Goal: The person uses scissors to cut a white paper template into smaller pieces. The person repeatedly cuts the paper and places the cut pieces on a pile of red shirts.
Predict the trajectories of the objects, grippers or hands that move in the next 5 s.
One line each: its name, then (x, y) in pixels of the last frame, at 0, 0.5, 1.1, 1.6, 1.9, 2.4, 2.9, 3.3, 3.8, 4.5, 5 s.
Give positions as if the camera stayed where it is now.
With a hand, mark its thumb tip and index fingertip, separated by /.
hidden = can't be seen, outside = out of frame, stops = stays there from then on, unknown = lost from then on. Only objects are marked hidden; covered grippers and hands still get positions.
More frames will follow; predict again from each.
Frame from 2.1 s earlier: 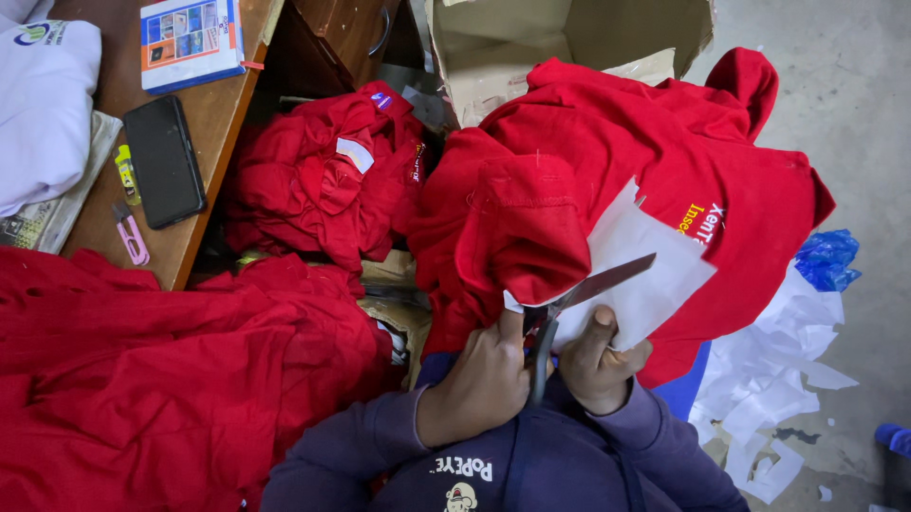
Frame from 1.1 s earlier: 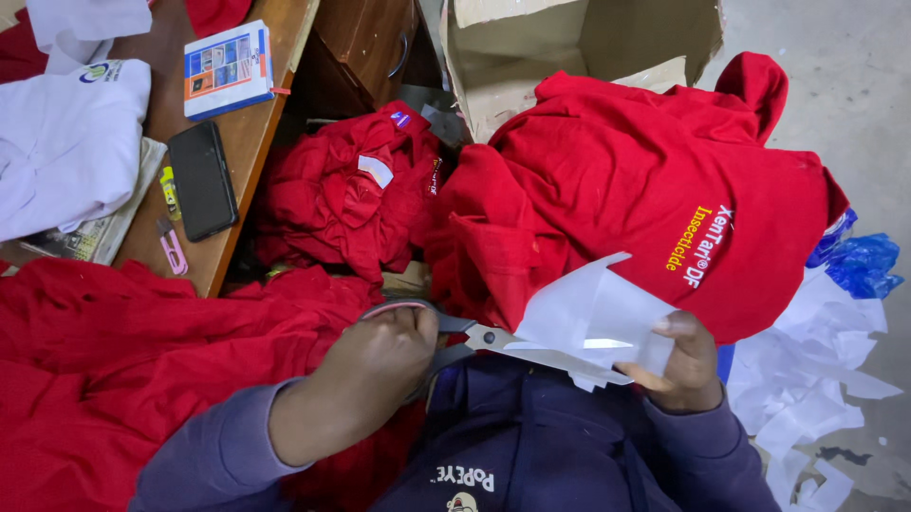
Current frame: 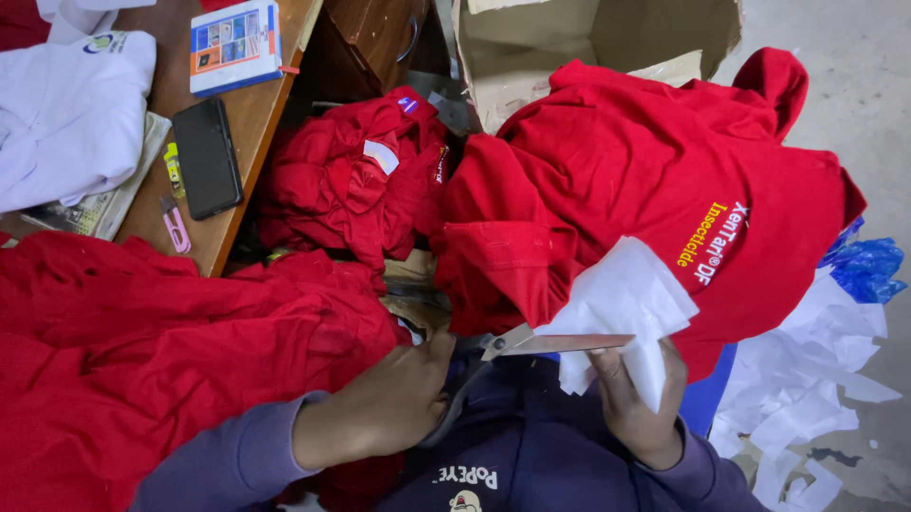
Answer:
large black-handled scissors: (501, 344) (503, 344) (486, 338) (470, 371) (473, 359) (492, 356) (499, 343) (486, 353) (438, 380) (466, 377) (482, 374)
red polo shirt: (498, 242) (490, 240) (497, 245) (499, 242) (490, 245) (499, 240) (495, 239) (486, 249) (504, 255) (514, 256) (506, 253)
white paper sheet: (619, 313) (603, 326) (602, 322) (620, 313) (616, 316) (598, 341) (574, 359) (576, 370) (612, 374) (610, 377) (601, 384)
left hand: (439, 399)/(451, 361) (443, 391)/(451, 374) (409, 324)/(411, 324) (406, 410)/(412, 394) (406, 407)/(418, 389) (430, 392)/(443, 373) (431, 373)/(441, 363) (407, 325)/(414, 329) (363, 412)/(369, 408) (406, 422)/(408, 415) (418, 411)/(420, 405)
right hand: (598, 347)/(602, 322) (568, 368)/(583, 332) (644, 293)/(598, 278) (593, 355)/(609, 317) (593, 358)/(592, 326) (573, 359)/(564, 334) (557, 360)/(551, 350) (616, 334)/(560, 341) (582, 360)/(588, 347) (580, 361)/(595, 328) (576, 374)/(611, 348)

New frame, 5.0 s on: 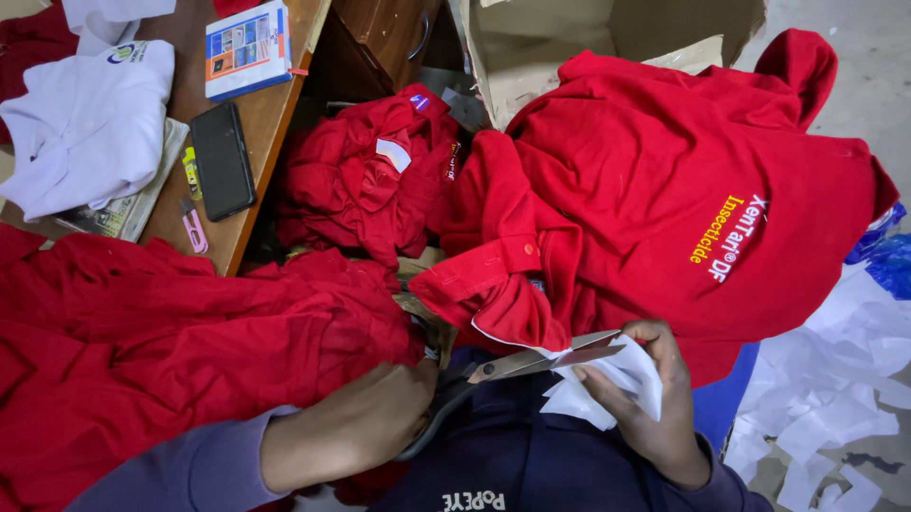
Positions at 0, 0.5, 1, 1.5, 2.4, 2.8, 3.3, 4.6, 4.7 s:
large black-handled scissors: (487, 370) (507, 290) (493, 236) (398, 181) (389, 160) (573, 219) (546, 186) (608, 249) (591, 263)
red polo shirt: (498, 249) (490, 242) (488, 221) (374, 186) (379, 180) stops
red polo shirt with logo: (690, 189) (690, 189) (690, 189) (690, 189) (690, 189) (656, 211) (605, 226) (608, 205) (603, 210)
white paper sheet: (608, 381) (629, 371) (682, 316) (678, 307) hidden hidden hidden hidden hidden
white paper sheet: hidden hidden hidden hidden hidden hidden (596, 235) (636, 245) (672, 277)
left hand: (422, 406)/(425, 400) (455, 329)/(458, 314) (469, 239)/(447, 218) (380, 192)/(376, 172) (414, 191)/(406, 195) (578, 299)/(579, 268) (587, 257)/(551, 264) (628, 335)/(655, 303) (603, 325)/(609, 290)
right hand: (582, 371)/(619, 345) (605, 358)/(648, 336) (665, 293)/(700, 278) (656, 288)/(688, 270) (827, 307)/(902, 331) (774, 246)/(776, 274) (581, 357)/(601, 325) (664, 265)/(644, 256) (726, 273)/(707, 269)

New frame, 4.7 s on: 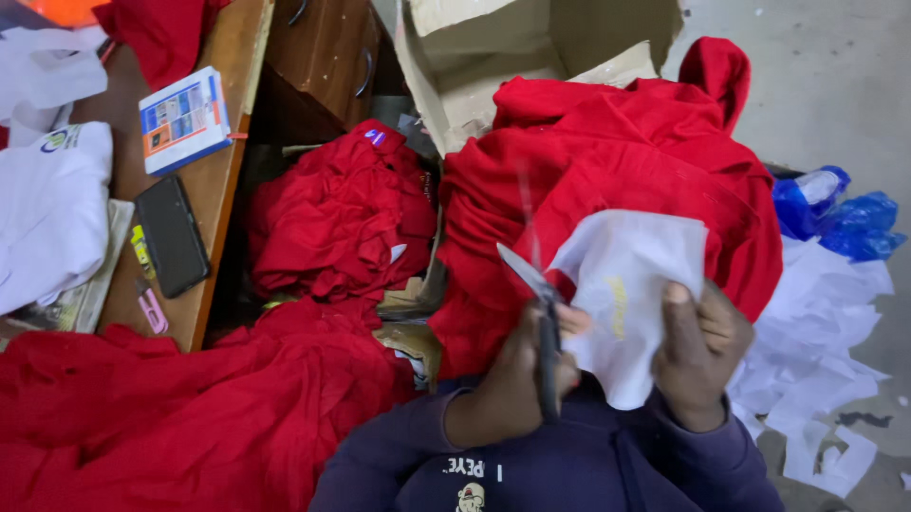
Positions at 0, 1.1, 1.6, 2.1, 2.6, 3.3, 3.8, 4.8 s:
large black-handled scissors: (547, 294) (477, 273) (532, 339) (553, 299) (464, 433) (519, 385) (551, 365) (584, 342)
red polo shirt with logo: (555, 235) (551, 251) (545, 267) (544, 254) (539, 266) (543, 267) (543, 263) (534, 255)
white paper sheet: (626, 299) (583, 327) (596, 332) (635, 291) (637, 285) (637, 307) (653, 319) (645, 347)
left hand: (568, 355)/(568, 319) (535, 359)/(539, 329) (546, 416)/(554, 378) (560, 363)/(555, 338) (428, 465)/(429, 463) (492, 444)/(486, 427) (520, 418)/(506, 400) (535, 392)/(546, 370)
right hand: (676, 290)/(660, 286) (559, 354)/(546, 348) (566, 374)/(554, 370) (611, 304)/(605, 305) (626, 295)/(617, 273) (616, 336)/(603, 319) (617, 351)/(606, 338) (607, 377)/(608, 359)

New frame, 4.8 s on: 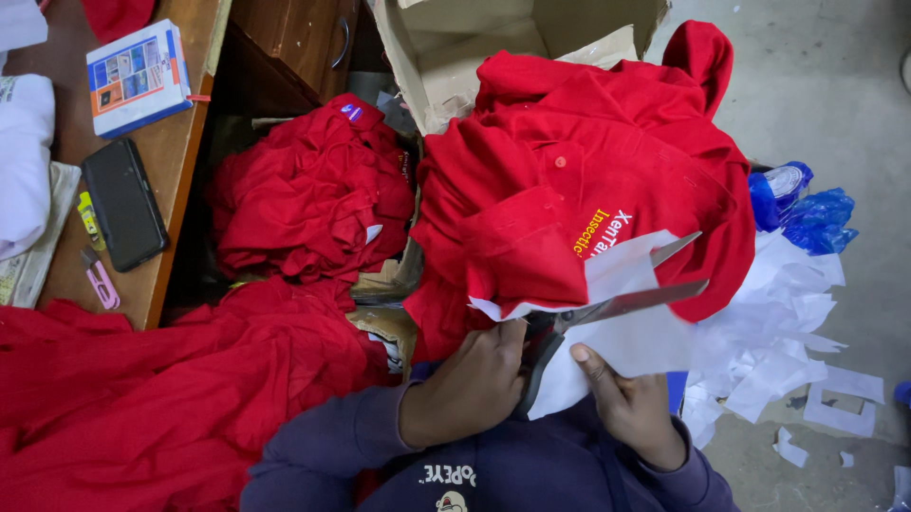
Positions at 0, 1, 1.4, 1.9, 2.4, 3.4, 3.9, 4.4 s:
large black-handled scissors: (561, 321) (553, 182) (386, 137) (424, 219) (478, 232) (529, 255) (484, 357) (502, 347)
red polo shirt with logo: (512, 235) (524, 202) (529, 246) (513, 242) (514, 226) (501, 232) (503, 250) (498, 250)
white paper sheet with yellow stitching: hidden (516, 287) (525, 208) (553, 278) (565, 235) (589, 242) (623, 243) (626, 246)
left hand: (510, 371)/(522, 349) (540, 239)/(529, 201) (492, 168)/(467, 154) (501, 275)/(479, 224) (530, 280)/(530, 241) (538, 308)/(519, 288) (457, 400)/(455, 385) (474, 397)/(472, 375)
right hand: (582, 357)/(583, 339) (751, 298)/(772, 324) (654, 345)/(637, 330) (586, 275)/(597, 260) (592, 190)/(627, 158) (527, 301)/(531, 287) (631, 265)/(612, 251) (625, 279)/(614, 259)

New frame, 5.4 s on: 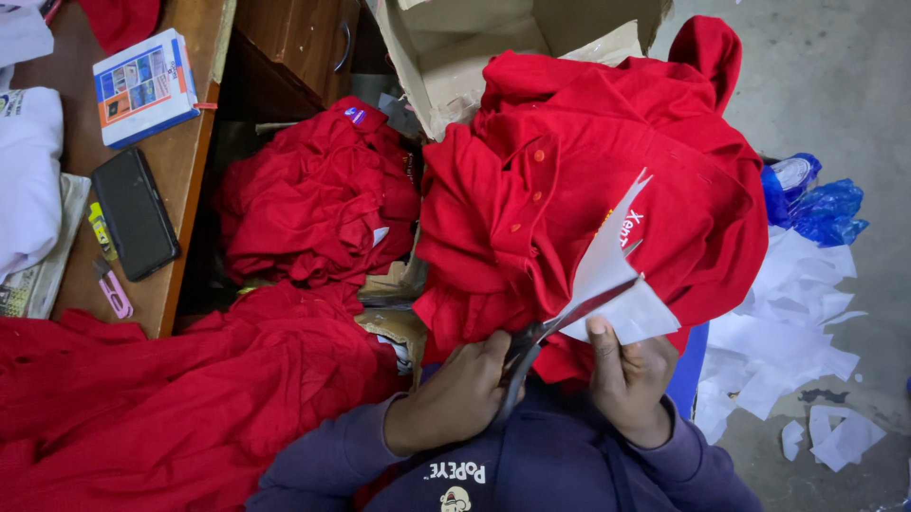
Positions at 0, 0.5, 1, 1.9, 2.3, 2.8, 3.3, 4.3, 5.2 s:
large black-handled scissors: (541, 331) (491, 335) (495, 349) (523, 345) (474, 347) (459, 372) (472, 369) (355, 161) (329, 169)
red polo shirt with logo: (505, 249) (502, 243) (486, 250) (495, 243) (479, 249) (458, 252) (465, 252) (376, 211) (317, 198)
white paper sheet with yellow stitching: (615, 284) (595, 287) (620, 286) (613, 325) (538, 364) (491, 364) (487, 369) (637, 394) (624, 356)
left hand: (518, 386)/(508, 368) (417, 357)/(426, 350) (456, 400)/(458, 387) (473, 384)/(475, 368) (392, 368)/(409, 363) (397, 430)/(409, 407) (407, 421)/(414, 409) (318, 174)/(305, 165) (332, 197)/(307, 180)
right hand: (603, 320)/(610, 357) (622, 290)/(602, 292) (600, 303)/(609, 337) (577, 348)/(575, 332) (601, 379)/(566, 340) (523, 395)/(516, 388) (518, 411)/(505, 365) (643, 311)/(631, 315) (632, 305)/(624, 306)

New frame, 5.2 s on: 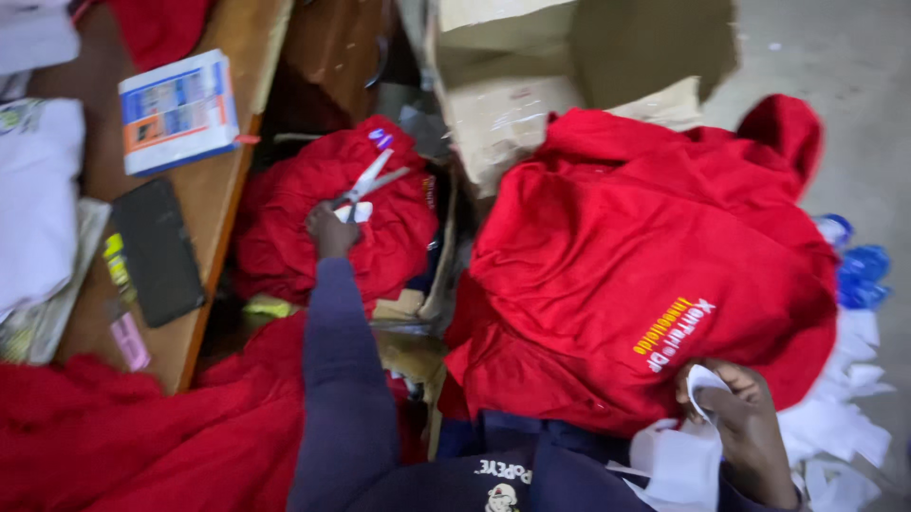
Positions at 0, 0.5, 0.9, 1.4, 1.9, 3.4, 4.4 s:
large black-handled scissors: (354, 195) (403, 225) (573, 303) (509, 292) (476, 276) (600, 350) (538, 470)
red polo shirt with logo: (342, 228) (361, 249) stops
red polo shirt with logo: (648, 270) (648, 270) (624, 303) (640, 290) (634, 284) (635, 291) (602, 295)
white paper sheet: hidden hidden (776, 308) (604, 386) (599, 392) (698, 383) (722, 377)
left hand: (356, 225)/(331, 205) (427, 246)/(418, 245) (602, 386)/(593, 336) (623, 424)/(629, 375) (573, 369)/(564, 333) (651, 443)/(639, 399) outside
right hand: (694, 400)/(684, 398) (843, 369)/(856, 383) (739, 351)/(743, 352) (640, 402)/(625, 431) (704, 389)/(655, 427) (662, 451)/(655, 412) (730, 378)/(701, 382)

